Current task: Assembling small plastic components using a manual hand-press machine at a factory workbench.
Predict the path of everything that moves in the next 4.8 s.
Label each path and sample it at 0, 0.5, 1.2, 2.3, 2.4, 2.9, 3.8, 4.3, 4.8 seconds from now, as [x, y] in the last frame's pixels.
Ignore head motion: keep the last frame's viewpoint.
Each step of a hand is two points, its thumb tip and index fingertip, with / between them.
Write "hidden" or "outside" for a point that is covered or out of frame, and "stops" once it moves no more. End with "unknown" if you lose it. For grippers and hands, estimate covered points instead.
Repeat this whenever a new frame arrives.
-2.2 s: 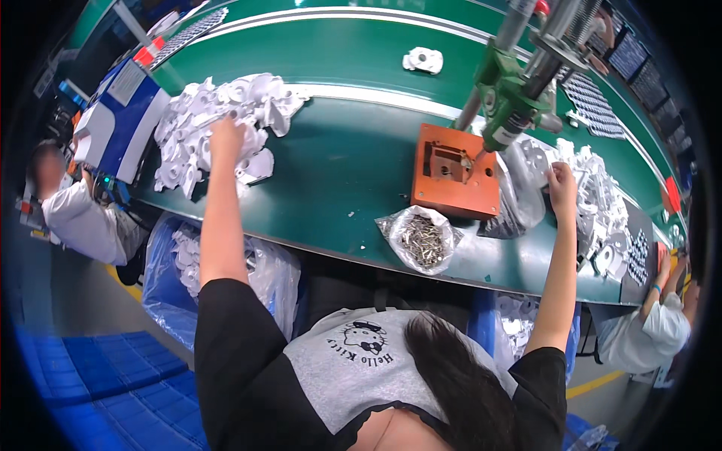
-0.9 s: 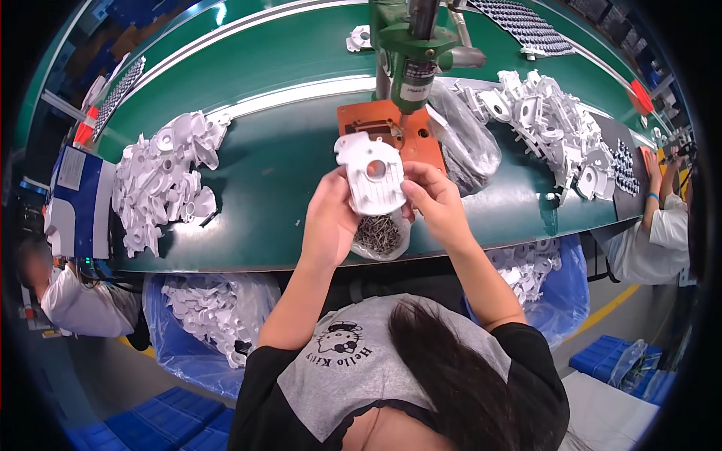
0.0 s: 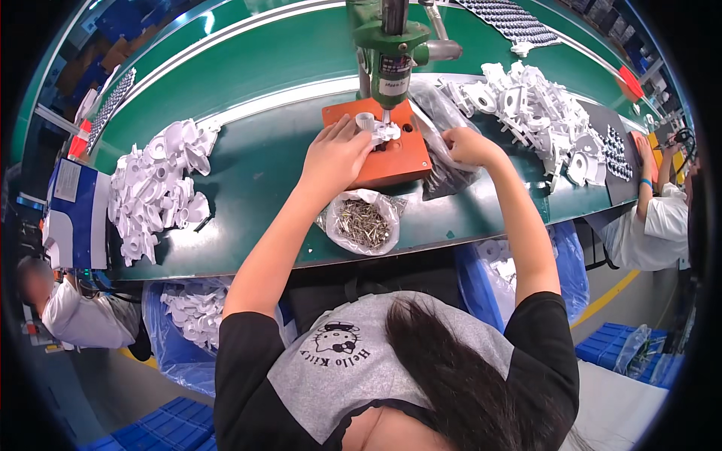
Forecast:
white plastic housing plate: [376, 130] [374, 133] [372, 134] [362, 134] [367, 136] stops
small black gear: hidden hidden [454, 124] [384, 131] stops
left hand: [368, 146]/[363, 138] [368, 150]/[367, 143] [372, 160]/[366, 148] stops
right hand: [449, 153]/[439, 145] [450, 155]/[445, 151] [456, 131]/[457, 125] [393, 146]/[392, 136] [391, 163]/[390, 152] [368, 223]/[365, 216] [364, 225]/[364, 217] [403, 125]/[405, 123] [399, 123]/[400, 119]

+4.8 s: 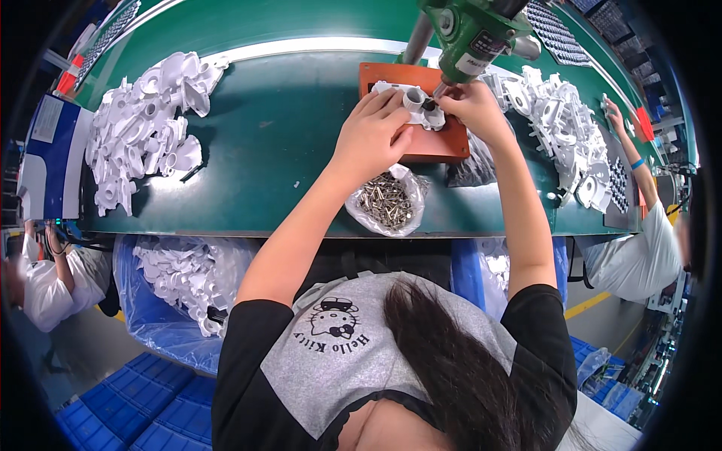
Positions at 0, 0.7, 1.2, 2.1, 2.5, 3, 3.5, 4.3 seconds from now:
white plastic housing plate: [414, 105] [408, 101] [412, 104] [438, 101] [452, 105] [427, 75] outside outside
white plastic housing with pegs: [417, 113] [411, 106] [416, 110] [440, 109] [453, 112] [424, 84] outside outside
hand-press lever with red grip: hidden hidden hidden hidden [538, 136] [522, 12] stops
left hand: [409, 128]/[403, 119] [428, 135]/[423, 109] [425, 134]/[422, 110] [418, 139]/[405, 98] [405, 121]/[393, 85] [393, 77]/[374, 63] [322, 44]/[309, 30] [233, 150]/[218, 139]
right hand: [440, 100]/[439, 96] [436, 104]/[440, 97] [464, 110]/[459, 97] unknown

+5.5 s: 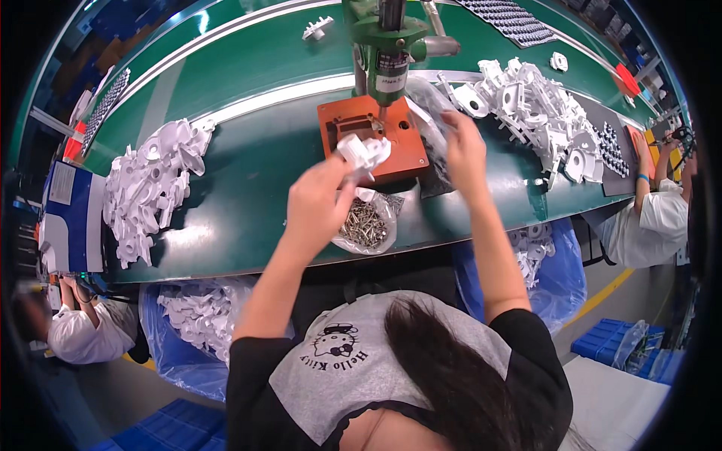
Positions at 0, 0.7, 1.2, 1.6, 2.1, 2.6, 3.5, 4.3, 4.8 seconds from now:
white plastic housing plate: [363, 152] [365, 131] [349, 130] [341, 132] [329, 133] [332, 139] [333, 143] [334, 143] [331, 138]
white plastic housing with pegs: [364, 159] [370, 137] [353, 136] [345, 138] [333, 140] [337, 146] [338, 149] [338, 149] [336, 143]
small black gear: hidden hidden hidden [446, 132] [382, 130] stops
left hand: [347, 181]/[341, 167] [361, 150]/[359, 140] [366, 153]/[361, 144] [367, 152]/[362, 144] [367, 154]/[363, 142] stops
right hand: [450, 131]/[445, 111] [430, 146]/[425, 139] [449, 154]/[444, 149] [450, 129]/[447, 126] [389, 137]/[387, 122] [389, 169]/[386, 156] [366, 211]/[358, 200] [395, 130]/[396, 131] [389, 124]/[394, 120]

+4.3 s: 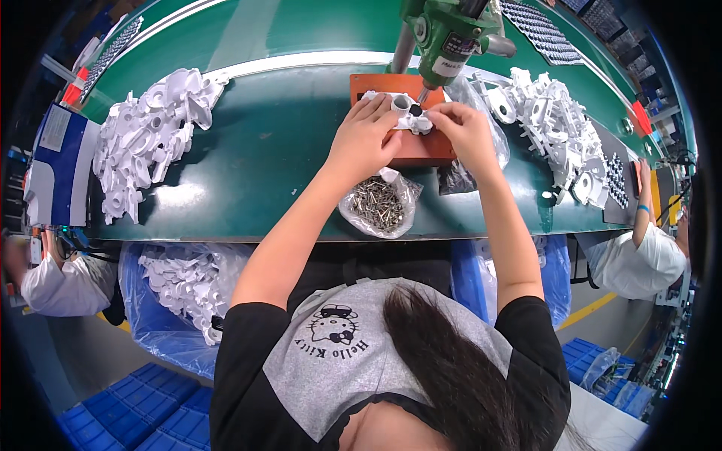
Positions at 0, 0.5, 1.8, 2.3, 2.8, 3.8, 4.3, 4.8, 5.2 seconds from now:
white plastic housing plate: [404, 112] [401, 106] [444, 82] [384, 58] outside stops
white plastic housing with pegs: [407, 120] [405, 113] [445, 88] [382, 67] outside stops
white plastic housing plate: hidden hidden hidden hidden hidden [307, 173] [336, 155] [345, 154] [396, 152]
white plastic housing with pegs: hidden hidden hidden hidden hidden [396, 140] [353, 145] [356, 151] [395, 164]
hand-press lever with red grip: hidden hidden [537, 123] [496, 11] stops
left hand: [396, 132]/[397, 114] [397, 133]/[396, 116] [394, 132]/[386, 102] [361, 83]/[345, 70] [252, 72]/[231, 59] [282, 146]/[285, 143] [318, 122]/[322, 113] [330, 130]/[323, 120] [366, 180]/[379, 146]
right hand: [430, 115]/[430, 116] [423, 107]/[426, 105] [574, 261]/[552, 251] outside [486, 93]/[494, 94] [404, 142]/[388, 114] [366, 140]/[360, 124] [368, 145]/[360, 114] [402, 153]/[378, 168]

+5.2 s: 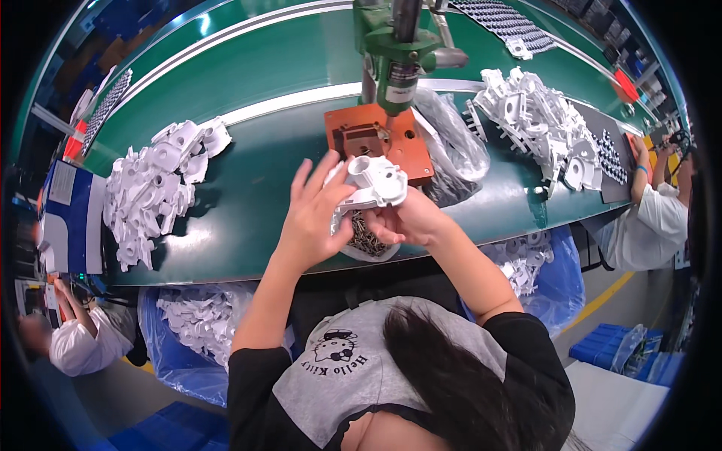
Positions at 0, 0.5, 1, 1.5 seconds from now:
white plastic housing plate: [370, 182] [373, 140] stops
white plastic housing with pegs: [371, 193] [375, 147] stops
left hand: [348, 211]/[351, 180] [345, 158]/[355, 141] [364, 155]/[363, 146] [391, 186]/[378, 151]
right hand: [377, 181]/[357, 199] [462, 145]/[456, 141] stops

